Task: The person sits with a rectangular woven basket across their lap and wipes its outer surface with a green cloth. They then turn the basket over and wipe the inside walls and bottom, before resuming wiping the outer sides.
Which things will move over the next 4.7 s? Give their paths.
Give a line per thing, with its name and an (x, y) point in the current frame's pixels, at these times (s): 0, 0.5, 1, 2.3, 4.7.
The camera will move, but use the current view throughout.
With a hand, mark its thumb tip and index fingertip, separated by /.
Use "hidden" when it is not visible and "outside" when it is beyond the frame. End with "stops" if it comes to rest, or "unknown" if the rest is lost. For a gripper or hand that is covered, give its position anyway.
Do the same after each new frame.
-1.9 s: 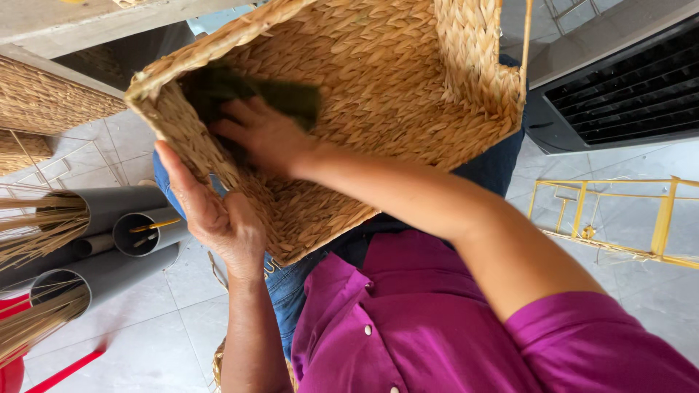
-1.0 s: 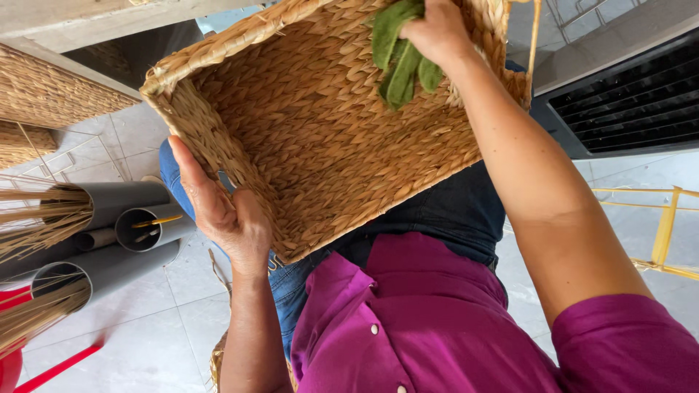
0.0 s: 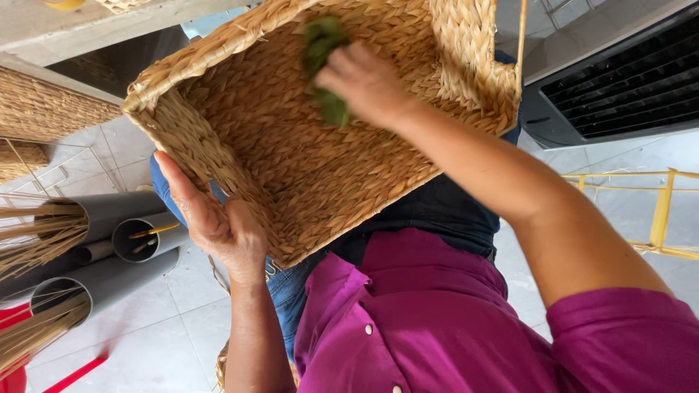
green cloth: (325, 68) (369, 98) hidden (468, 43) (396, 14)
rectangular woven basket: (322, 120) (324, 111) (318, 113) (303, 110) (334, 110)
left hand: (233, 212)/(165, 160) (233, 201)/(166, 148) (230, 207)/(161, 152) (213, 208)/(140, 163) (234, 194)/(172, 141)
right hand: (343, 86)/(321, 79) (383, 120)/(369, 97) unknown

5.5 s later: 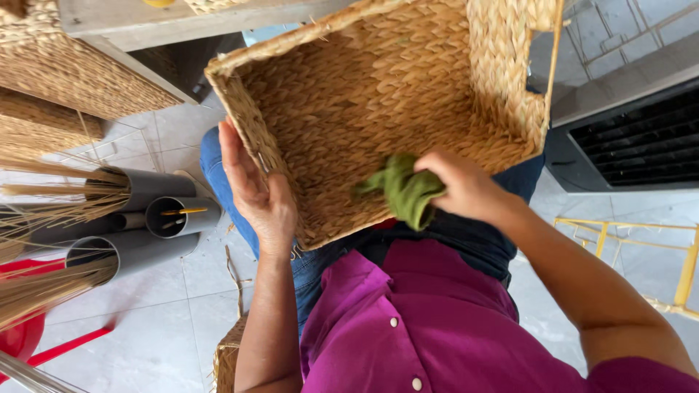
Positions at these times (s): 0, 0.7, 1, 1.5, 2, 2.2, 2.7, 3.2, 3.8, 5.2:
green cloth: (406, 190) (562, 103) (536, 109) (512, 118) (503, 120) (501, 121) (488, 117) (471, 116) (466, 117) (474, 127)
rectangular woven basket: (377, 115) (383, 102) (313, 103) outside outside outside outside stops
left hand: (275, 180)/(224, 130) (294, 172)/(287, 164) (275, 175)/(266, 163) outside outside outside (269, 70)/(270, 55) (265, 88)/(267, 76) (274, 96)/(274, 83) unknown
right hand: (425, 198)/(420, 168) (602, 115)/(591, 82) (572, 118)/(570, 92) (536, 128)/(546, 110) (524, 127)/(536, 109) (524, 125)/(534, 110) (503, 124)/(511, 110) (485, 124)/(493, 112) (478, 124)/(488, 111) (484, 132)/(496, 122)

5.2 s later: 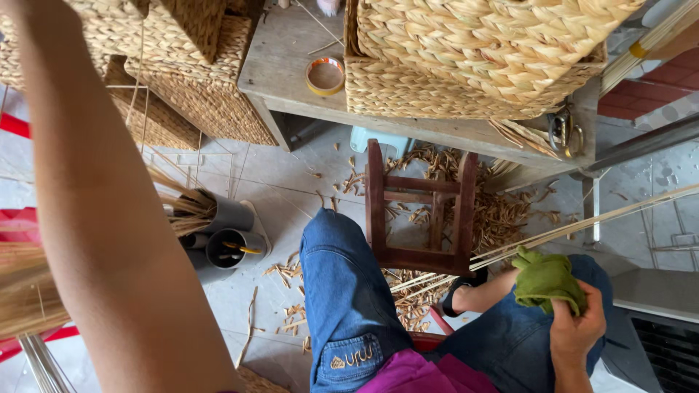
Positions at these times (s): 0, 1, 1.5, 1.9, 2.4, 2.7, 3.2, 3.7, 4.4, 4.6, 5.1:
green cloth: (546, 281) (537, 271) (539, 266) (629, 312) outside outside (687, 327) outside (616, 335) (588, 309) (371, 266)
rectangular woven basket: hidden outside (252, 209) (342, 301) (456, 284) (447, 295) (466, 285) outside outside outside outside
right hand: (556, 290)/(571, 286) (546, 280)/(560, 274) (558, 276)/(564, 267) (655, 325)/(625, 282) outside outside outside/(685, 310) outside/(622, 351) (613, 340)/(636, 320) (550, 325)/(579, 298) (352, 308)/(345, 273)

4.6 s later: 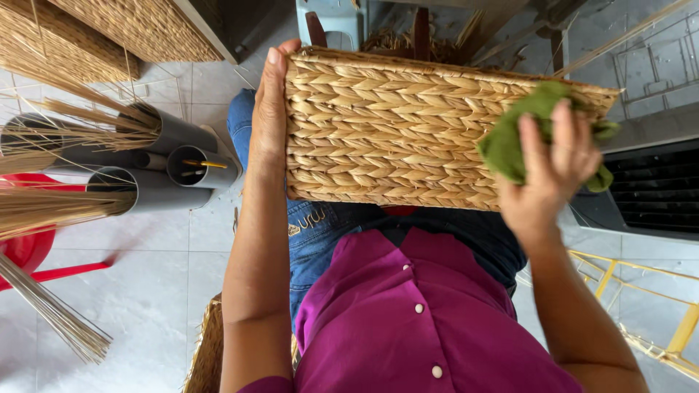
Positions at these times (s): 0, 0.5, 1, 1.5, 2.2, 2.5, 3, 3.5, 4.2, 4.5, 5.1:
green cloth: (535, 131) (333, 127) (556, 145) (330, 172) (448, 168) (353, 149) (555, 135) (552, 81) (484, 69) (491, 59) (449, 66)
rectangular woven basket: (431, 129) (444, 135) (438, 133) (443, 134) (439, 132) (440, 131) (419, 116) (412, 99) (411, 99) (415, 96) (420, 97)
left hand: (270, 54)/(297, 43) (265, 55)/(297, 41) (281, 62)/(299, 44) (276, 56)/(296, 42) (278, 55)/(298, 42) (274, 51)/(296, 39) (275, 59)/(297, 56) (271, 81)/(293, 68) (284, 77)/(282, 52) (287, 68)/(287, 37) (284, 51)/(293, 47)
right hand: (505, 157)/(526, 121) (325, 174)/(306, 130) (550, 154)/(574, 123) (325, 203)/(300, 192) (414, 188)/(425, 165) (341, 189)/(316, 171) (580, 145)/(591, 127) (558, 67)/(573, 49) (473, 90)/(466, 59) (475, 82)/(473, 49) (437, 86)/(431, 50)

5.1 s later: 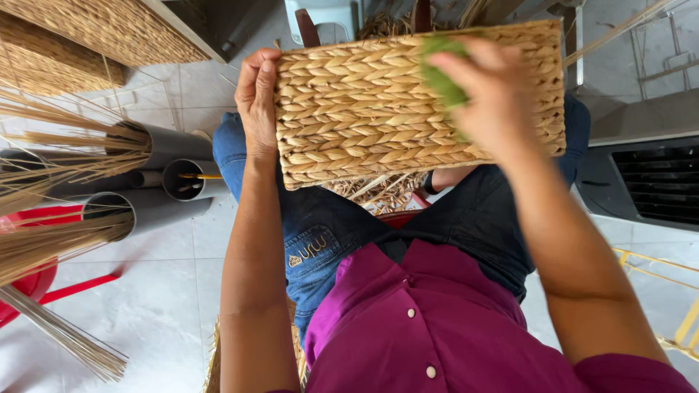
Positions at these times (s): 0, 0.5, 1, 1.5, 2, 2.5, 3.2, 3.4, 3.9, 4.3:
green cloth: (450, 74) (361, 121) (503, 122) (358, 107) (525, 73) (319, 90) (519, 90) (428, 114) (438, 132) (474, 111)
rectangular woven basket: (419, 105) (414, 104) (411, 107) (412, 102) (411, 110) (414, 106) (404, 111) (407, 109) stops
left hand: (266, 65)/(276, 58) (256, 68)/(268, 57) (259, 73)/(270, 59) (251, 71)/(263, 57) (259, 75)/(272, 60) stops
right hand: (438, 95)/(430, 59) (317, 168)/(303, 155) (484, 152)/(479, 124) (309, 161)/(286, 131) (518, 85)/(511, 51) (297, 138)/(272, 115) (514, 100)/(521, 75) (377, 149)/(375, 128) (434, 168)/(424, 142) (427, 150)/(423, 121)

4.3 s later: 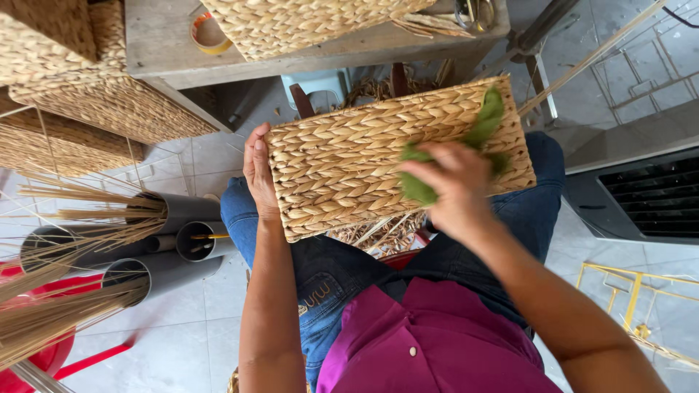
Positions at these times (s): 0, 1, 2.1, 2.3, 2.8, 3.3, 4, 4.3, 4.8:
green cloth: (446, 155) (453, 142) (321, 189) (309, 200) (462, 142) (362, 147) (341, 217) (389, 208) (525, 191)
left hand: (257, 143)/(266, 128) (257, 143)/(267, 129) (255, 144)/(264, 129) (256, 145)/(264, 130) (258, 143)/(266, 128) (256, 146)/(263, 130) (252, 148)/(260, 131) (254, 151)/(258, 130) (256, 177)/(273, 161)
right hand: (411, 192)/(402, 168) (433, 176)/(425, 151) (319, 228)/(303, 209) (320, 239)/(299, 226) (453, 175)/(442, 143) (361, 163)/(349, 147) (333, 249)/(321, 230) (378, 236)/(371, 218) (510, 199)/(535, 166)

